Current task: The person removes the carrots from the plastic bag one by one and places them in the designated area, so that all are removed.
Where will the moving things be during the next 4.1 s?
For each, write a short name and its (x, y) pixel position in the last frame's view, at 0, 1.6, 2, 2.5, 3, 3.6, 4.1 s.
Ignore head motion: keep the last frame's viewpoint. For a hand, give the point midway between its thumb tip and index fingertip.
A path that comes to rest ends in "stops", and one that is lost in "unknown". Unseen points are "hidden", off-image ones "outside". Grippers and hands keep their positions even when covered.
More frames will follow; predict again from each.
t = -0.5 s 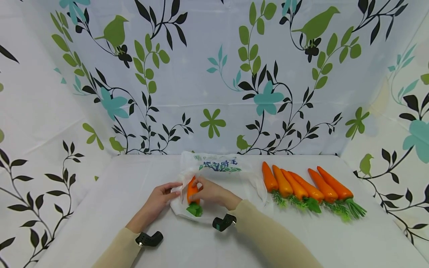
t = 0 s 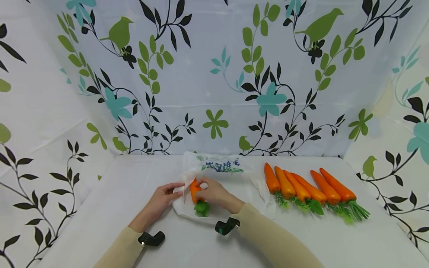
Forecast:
orange carrot with green leaves: (196, 193) (227, 195) (241, 194) (263, 192) (285, 188) (315, 187) (344, 178)
right hand: (192, 192) (228, 195) (243, 193) (266, 191) (290, 186) (319, 184) (348, 177)

